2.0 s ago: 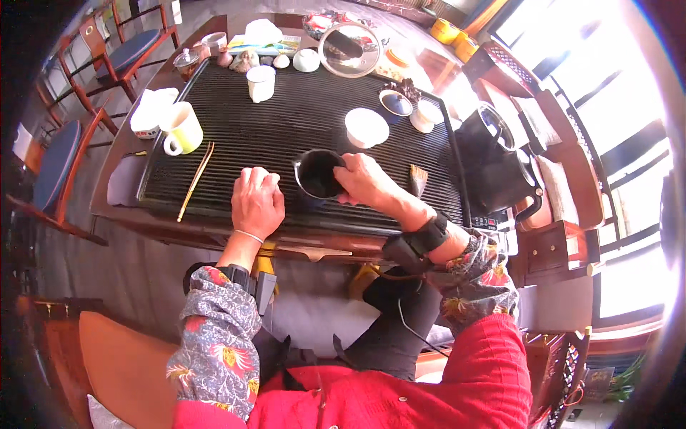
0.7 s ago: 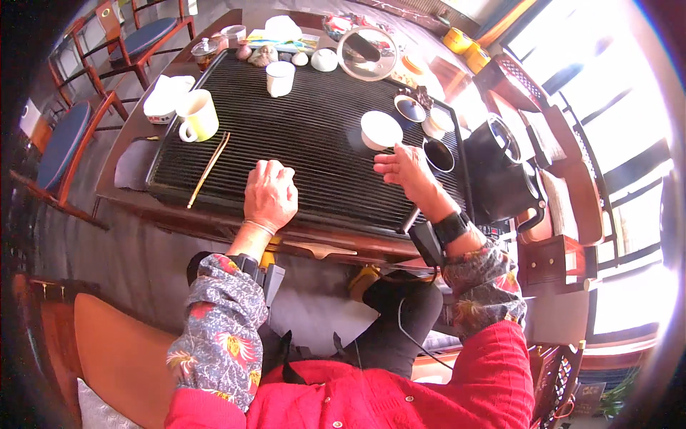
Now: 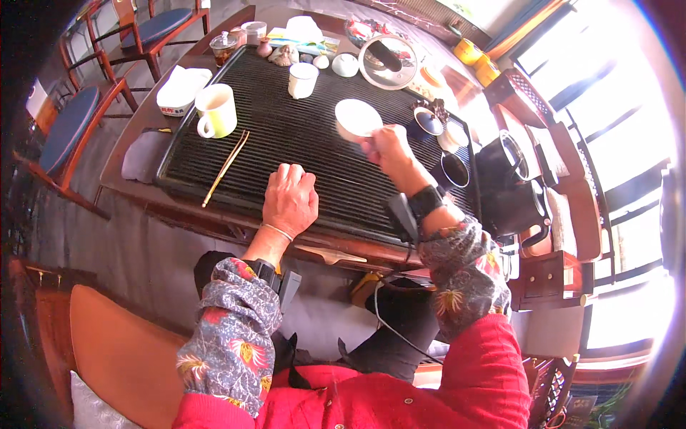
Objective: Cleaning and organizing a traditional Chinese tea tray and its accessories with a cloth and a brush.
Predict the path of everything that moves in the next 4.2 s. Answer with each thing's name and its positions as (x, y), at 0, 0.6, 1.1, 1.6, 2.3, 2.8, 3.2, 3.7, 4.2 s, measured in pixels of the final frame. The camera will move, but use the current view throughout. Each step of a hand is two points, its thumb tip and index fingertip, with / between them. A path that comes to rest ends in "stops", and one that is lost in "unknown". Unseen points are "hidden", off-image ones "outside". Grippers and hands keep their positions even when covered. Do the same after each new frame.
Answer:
dark blue tea pitcher: (450, 173) (450, 173) (450, 173) (428, 167) (395, 156) stops
wide white strainer bowl: (357, 120) (293, 123) stops
small white gaiwan cup: (453, 136) (453, 136) (453, 136) (453, 136) (453, 136) (450, 142) (458, 151) (468, 166) (464, 159)
left hand: (310, 189)/(312, 180) (310, 191)/(309, 186) (306, 192)/(305, 183) (304, 190)/(308, 180) (295, 193)/(299, 181) (293, 191)/(297, 183) (290, 191)/(297, 181) (293, 187)/(299, 180) (297, 189)/(301, 181)
right hand: (372, 135)/(359, 137) (316, 125)/(306, 139) (452, 146)/(458, 140) (434, 164)/(433, 169) (448, 130)/(455, 130) (425, 127)/(433, 118) (433, 135)/(434, 135) (433, 154)/(442, 141) (438, 171)/(452, 143)

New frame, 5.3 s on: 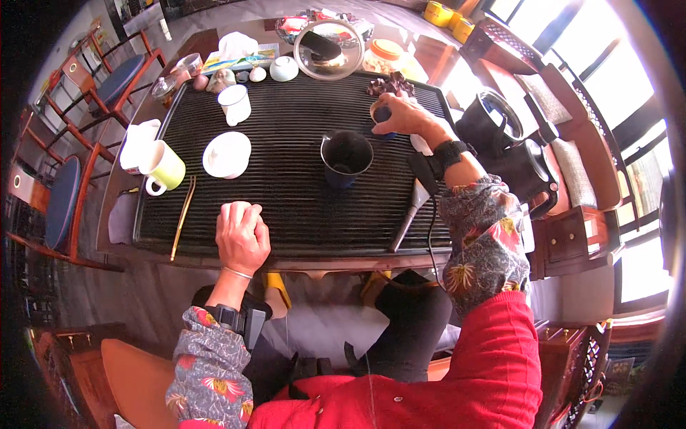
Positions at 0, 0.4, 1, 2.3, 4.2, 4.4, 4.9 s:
dark blue tea pitcher: (346, 159) (346, 159) (340, 160) (351, 113) stops
dark-handled tea brush: (412, 212) (412, 212) (412, 212) (406, 216) (432, 172) (438, 172) (338, 208)
right hand: (377, 133)/(377, 107) (379, 142)/(382, 110) (333, 172)/(350, 135) (421, 195)/(411, 188) (448, 160)/(446, 162) (447, 159)/(446, 163) (351, 191)/(349, 191)

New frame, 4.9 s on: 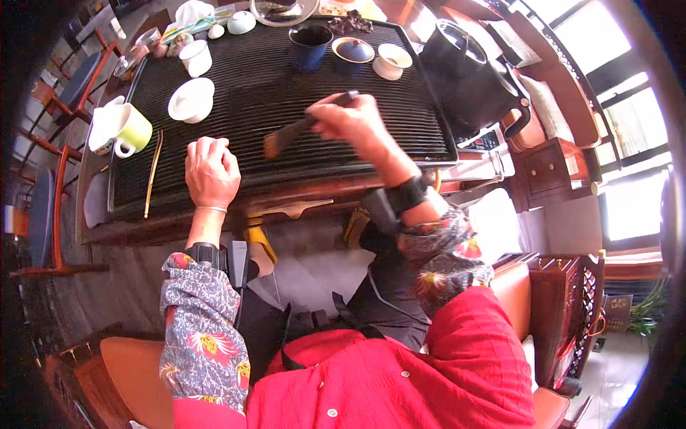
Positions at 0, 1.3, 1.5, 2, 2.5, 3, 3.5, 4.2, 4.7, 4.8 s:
dark-handled tea brush: (305, 124) (423, 113) (378, 135) (381, 122) (232, 57) (271, 64) (309, 65) (423, 88) (456, 102) (457, 103)
right hand: (317, 108)/(315, 112) (416, 124)/(418, 111) (381, 159)/(371, 138) (387, 127)/(387, 117) (258, 32)/(262, 45) (301, 43)/(302, 56) (337, 49)/(339, 57) (445, 80)/(443, 86) (471, 93)/(468, 102) (471, 92)/(468, 102)

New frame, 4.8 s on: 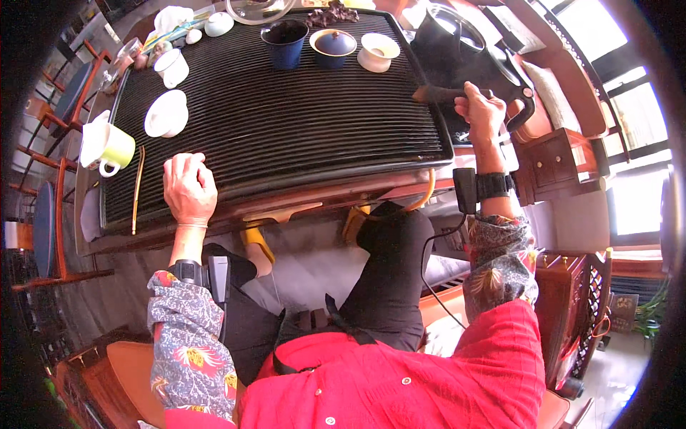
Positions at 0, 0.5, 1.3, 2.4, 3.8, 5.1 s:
dark-handled tea brush: (449, 95) (319, 106) (403, 126) (454, 121) (242, 145) (350, 132)
left hand: (201, 165)/(202, 158) (203, 162)/(203, 155) (205, 162)/(204, 154) (208, 160)/(206, 152) (212, 231)/(210, 227) (137, 212)/(134, 209)
right hand: (466, 82)/(463, 93) (348, 79)/(339, 86) (426, 103)/(422, 113) (451, 106)/(458, 114) (263, 121)/(257, 123) (385, 109)/(376, 125)

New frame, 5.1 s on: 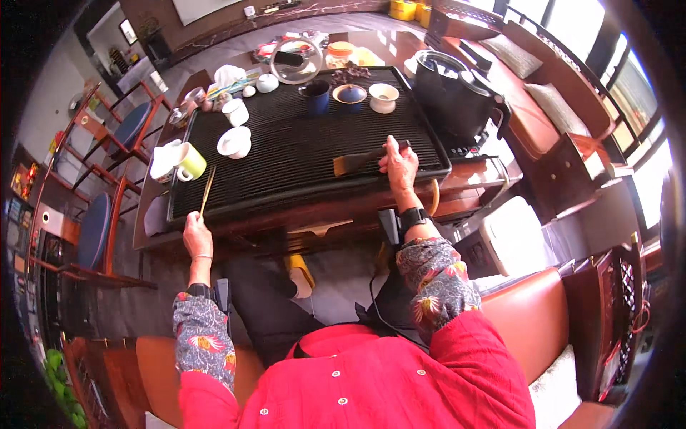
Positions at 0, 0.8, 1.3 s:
dark-handled tea brush: (368, 159) (369, 160) (354, 142)
bamboo tea tongs: (207, 193) (210, 207) (252, 182)
left hand: (200, 217)/(198, 214) (204, 231)/(211, 232) (256, 217)/(265, 220)
right hand: (390, 138)/(386, 152) (391, 140)/(387, 152) (358, 144)/(358, 136)

